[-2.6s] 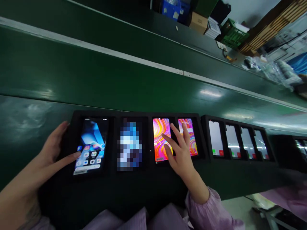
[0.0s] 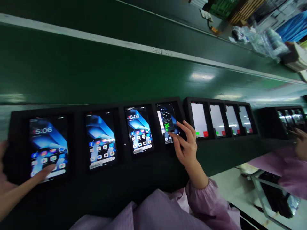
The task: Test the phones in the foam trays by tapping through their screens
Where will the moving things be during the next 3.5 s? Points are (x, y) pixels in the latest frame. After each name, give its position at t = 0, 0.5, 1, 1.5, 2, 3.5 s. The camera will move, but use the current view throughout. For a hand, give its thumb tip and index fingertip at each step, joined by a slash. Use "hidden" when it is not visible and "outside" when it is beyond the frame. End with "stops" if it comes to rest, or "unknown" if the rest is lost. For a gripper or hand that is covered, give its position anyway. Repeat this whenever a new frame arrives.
right hand: (176, 136)/(167, 130) (170, 132)/(163, 126) (148, 143)/(141, 144) (152, 141)/(144, 141) (137, 141)/(133, 133) (147, 133)/(142, 130)

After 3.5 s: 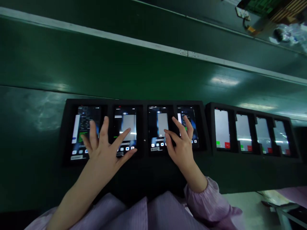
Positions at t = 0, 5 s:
left hand: (129, 145)/(128, 130) (90, 131)/(56, 112)
right hand: (167, 134)/(162, 130) (193, 134)/(189, 125)

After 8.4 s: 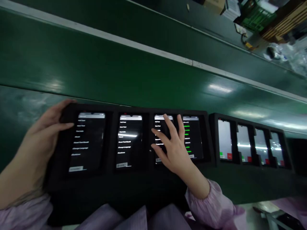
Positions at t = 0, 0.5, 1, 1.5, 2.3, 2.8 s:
right hand: (152, 142)/(152, 128) (141, 137)/(138, 125) (147, 148)/(139, 143) (136, 158)/(129, 155) (135, 151)/(130, 145) (137, 153)/(129, 149)

